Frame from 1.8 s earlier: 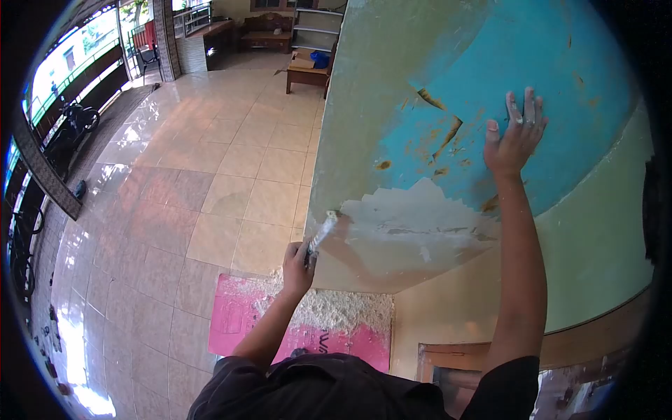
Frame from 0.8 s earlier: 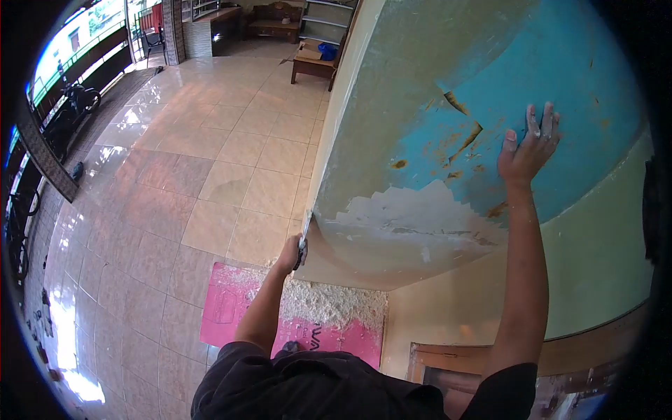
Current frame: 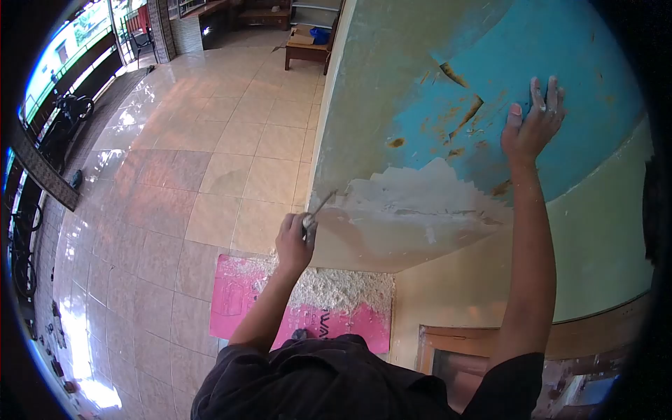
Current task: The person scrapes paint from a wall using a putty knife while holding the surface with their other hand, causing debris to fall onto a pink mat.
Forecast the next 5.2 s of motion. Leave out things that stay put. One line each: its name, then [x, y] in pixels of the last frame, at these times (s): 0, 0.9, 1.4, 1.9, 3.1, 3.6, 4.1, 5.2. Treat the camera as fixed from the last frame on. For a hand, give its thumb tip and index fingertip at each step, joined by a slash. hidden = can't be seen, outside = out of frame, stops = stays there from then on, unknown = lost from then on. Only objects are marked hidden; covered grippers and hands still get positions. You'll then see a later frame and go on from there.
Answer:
metal putty knife: [314, 215] [331, 225] [335, 214] [351, 198] [319, 225] [316, 217] [314, 236] [327, 226]
left hand: [314, 224]/[308, 214] [331, 231]/[330, 235] [334, 226]/[337, 233] [348, 207]/[351, 219] [320, 235]/[321, 242] [315, 224]/[321, 236] [309, 241]/[318, 254] [326, 237]/[329, 242]

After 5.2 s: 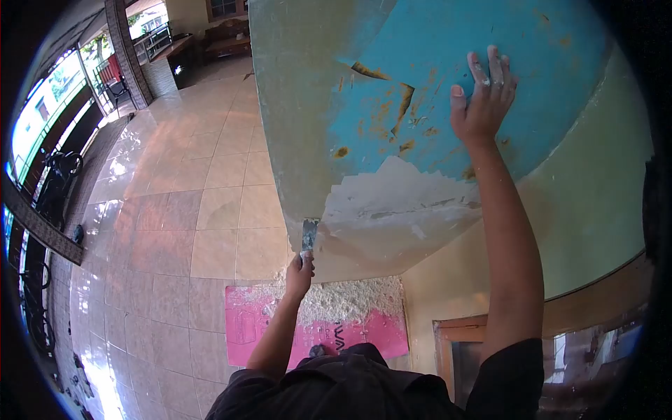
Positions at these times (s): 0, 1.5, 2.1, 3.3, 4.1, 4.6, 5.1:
metal putty knife: [308, 243] [303, 254] [307, 253] [323, 245] [325, 240] [324, 241] [343, 213]
left hand: [308, 253]/[312, 258] [304, 262]/[310, 270] [308, 263]/[315, 272] [324, 252]/[332, 260] [326, 248]/[334, 259] [324, 251]/[332, 261] [342, 229]/[342, 238]

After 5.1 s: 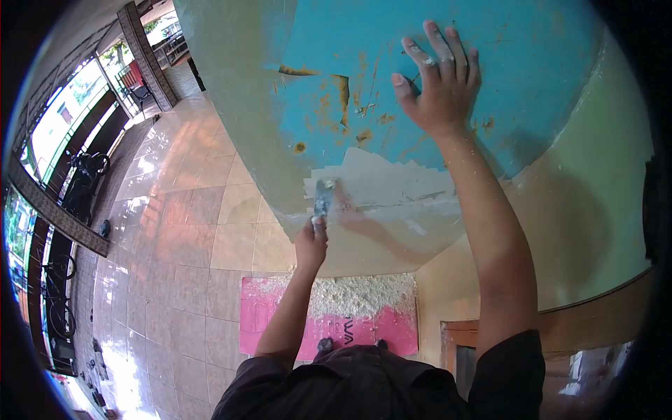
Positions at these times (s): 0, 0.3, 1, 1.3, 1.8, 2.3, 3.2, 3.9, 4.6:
metal putty knife: [321, 206] [303, 248] [311, 227] [309, 196] [311, 231] [338, 242] [446, 217] [395, 113] [488, 162]
left hand: [317, 220]/[321, 230] [301, 257]/[311, 266] [310, 235]/[320, 245] [309, 206]/[319, 220] [309, 239]/[317, 251] [343, 257]/[357, 251] [322, 94]/[320, 41] [305, 85]/[305, 47] unknown
right hand: [399, 72]/[407, 43] [400, 73]/[407, 42] [401, 77]/[407, 46] [401, 79]/[407, 49] [404, 88]/[413, 54] [351, 280]/[349, 261] [455, 239]/[450, 234] [402, 152]/[388, 145] [477, 180]/[481, 176]

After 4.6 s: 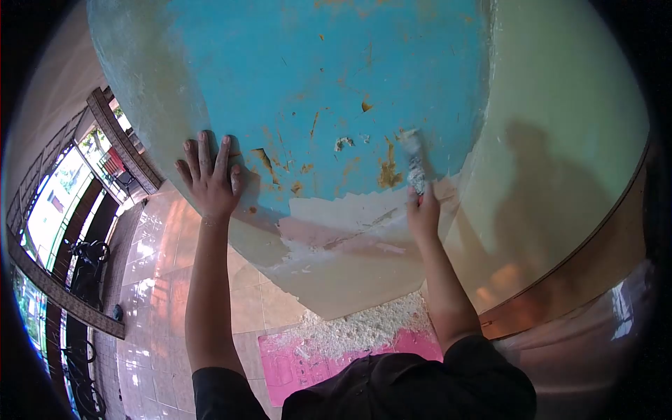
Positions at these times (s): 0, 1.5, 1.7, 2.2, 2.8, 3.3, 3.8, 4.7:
metal putty knife: [416, 168] [375, 153] [391, 155] [454, 229] [462, 198] [452, 174] [460, 179] [474, 183]
right hand: [409, 188]/[416, 183] [382, 176]/[379, 180] [403, 175]/[402, 169] [452, 244]/[453, 241] [466, 212]/[463, 209] [452, 194]/[457, 187] [460, 199]/[461, 193] [475, 194]/[475, 192]

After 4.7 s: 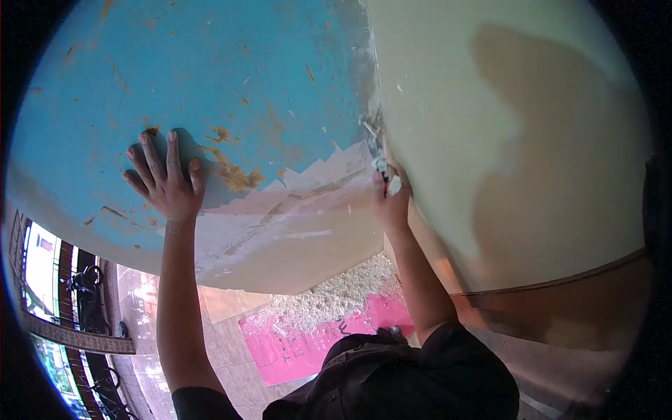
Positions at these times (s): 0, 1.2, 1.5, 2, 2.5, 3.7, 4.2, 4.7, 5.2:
metal putty knife: [378, 156] [379, 178] [385, 216] [379, 197] [381, 167] [374, 194] [376, 176] [359, 158] [360, 200]
right hand: [378, 174]/[382, 168] [375, 199]/[382, 192] [382, 231]/[385, 226] [376, 213]/[383, 206] [378, 183]/[385, 173] [377, 215]/[381, 210] [373, 193]/[377, 185] [367, 190]/[367, 173] [365, 221]/[366, 212]

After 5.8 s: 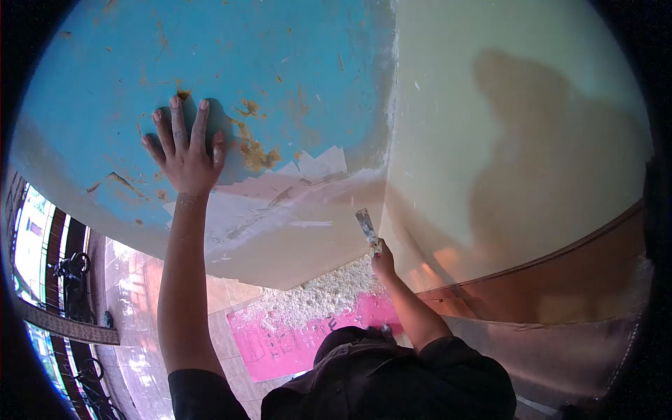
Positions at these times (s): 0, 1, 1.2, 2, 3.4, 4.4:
metal putty knife: [370, 232] [357, 188] [343, 131] [336, 143] [331, 190] [331, 238]
right hand: [371, 243]/[373, 237] [363, 212]/[364, 197] [353, 166]/[354, 150] [346, 173]/[347, 162] [351, 208]/[349, 186] [358, 263]/[339, 231]

